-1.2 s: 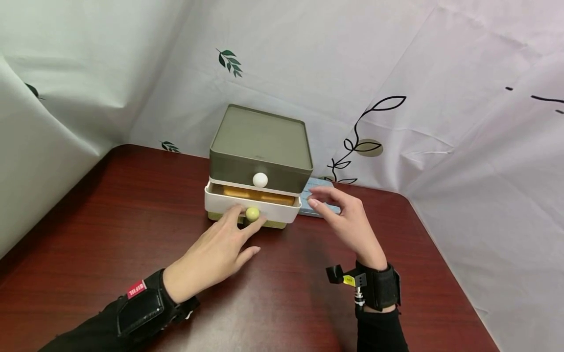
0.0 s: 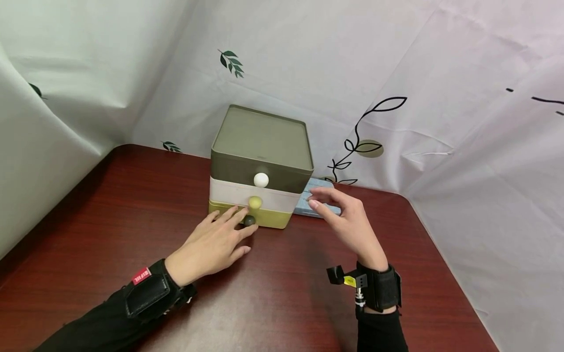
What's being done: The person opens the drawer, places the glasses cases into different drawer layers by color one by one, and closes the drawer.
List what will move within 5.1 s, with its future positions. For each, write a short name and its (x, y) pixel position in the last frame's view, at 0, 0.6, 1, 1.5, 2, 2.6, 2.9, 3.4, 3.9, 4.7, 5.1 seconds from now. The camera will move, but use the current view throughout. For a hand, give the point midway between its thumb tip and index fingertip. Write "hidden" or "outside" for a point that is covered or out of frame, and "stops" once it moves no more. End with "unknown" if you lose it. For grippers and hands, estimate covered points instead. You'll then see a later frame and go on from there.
yellow-green drawer: (250, 215) (250, 215) (251, 214) (251, 215) (250, 220) (248, 225) (247, 229) (249, 227) (246, 232) (243, 242) (243, 245)
left hand: (248, 240) (249, 238) (251, 237) (250, 236) (248, 245) (243, 260) (243, 265) (244, 263) (241, 272) (239, 296) (240, 303)

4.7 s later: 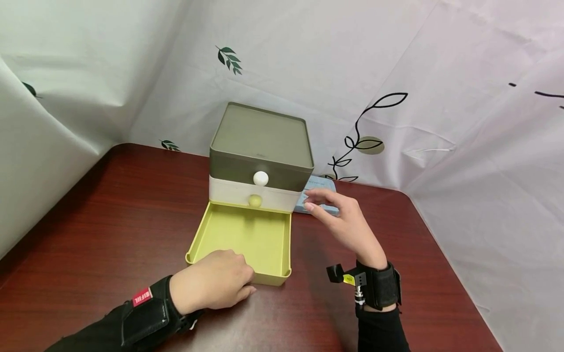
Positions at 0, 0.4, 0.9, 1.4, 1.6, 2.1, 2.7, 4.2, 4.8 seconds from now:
left hand: (239, 296) (241, 303) (241, 304) (241, 306) (242, 306) stops
right hand: (303, 203) (303, 203) (303, 203) (318, 198) (324, 197) (315, 207) (304, 205) (305, 209) (306, 211)

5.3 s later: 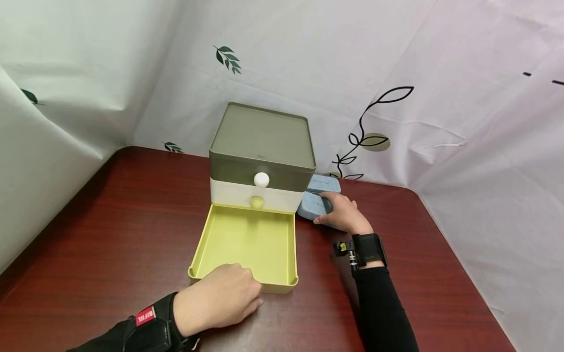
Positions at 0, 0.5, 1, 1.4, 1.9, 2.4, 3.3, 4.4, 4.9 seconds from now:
blue glasses case: (322, 210) (329, 208) (338, 202) (337, 202) (335, 194) (315, 192) (268, 215) (245, 235) (245, 240)
right hand: (314, 208) (323, 205) (332, 198) (332, 196) (332, 188) (315, 189) (264, 216) (239, 236) (237, 242)

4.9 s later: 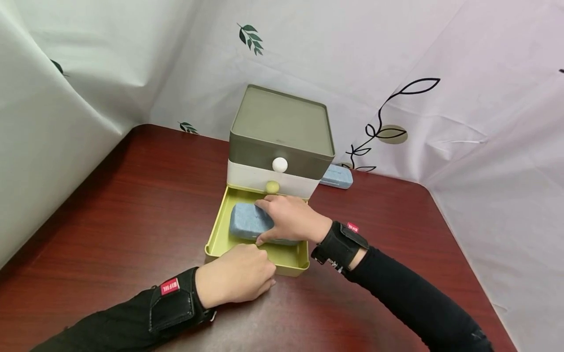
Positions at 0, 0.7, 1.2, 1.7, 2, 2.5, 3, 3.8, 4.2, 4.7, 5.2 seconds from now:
blue glasses case: (264, 224) (261, 228) (260, 228) (260, 226) (261, 221) (260, 213) (260, 207) stops
right hand: (252, 226) (251, 231) (262, 232) (262, 231) (263, 226) (262, 221) (262, 215) (264, 214) (292, 205) (330, 190) (326, 177)

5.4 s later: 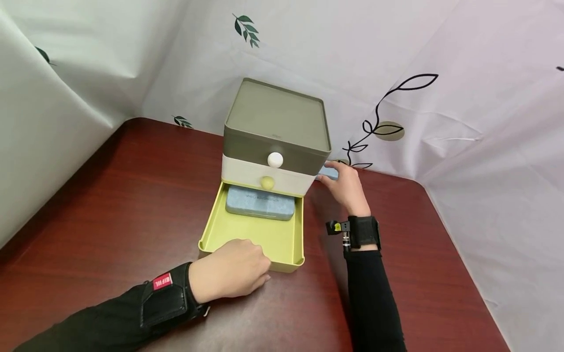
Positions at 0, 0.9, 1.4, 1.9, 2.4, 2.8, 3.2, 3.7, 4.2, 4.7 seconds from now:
blue glasses case: (329, 171) (331, 171) (330, 176) (330, 188) (329, 199) (329, 207) (330, 216) (331, 221) (331, 221) (336, 222)
right hand: (319, 170) (309, 172) (314, 175) (318, 182) (319, 193) (321, 201) (322, 211) (320, 217) (323, 218) (328, 217)

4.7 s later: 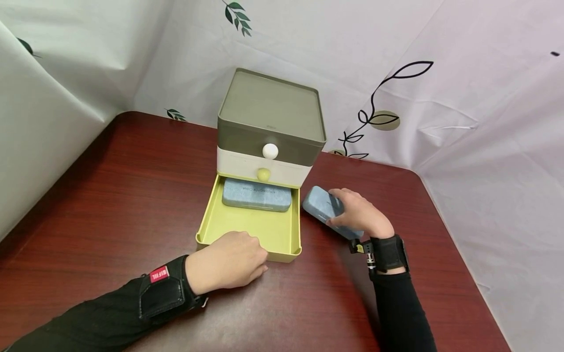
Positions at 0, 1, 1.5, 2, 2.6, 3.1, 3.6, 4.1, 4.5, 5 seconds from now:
blue glasses case: (333, 213) (323, 198) (290, 187) (269, 187) (253, 204) (252, 216) (250, 225) stops
right hand: (325, 209) (317, 196) (283, 186) (262, 186) (245, 204) (243, 220) (240, 224) (240, 223) (232, 215) (255, 194)

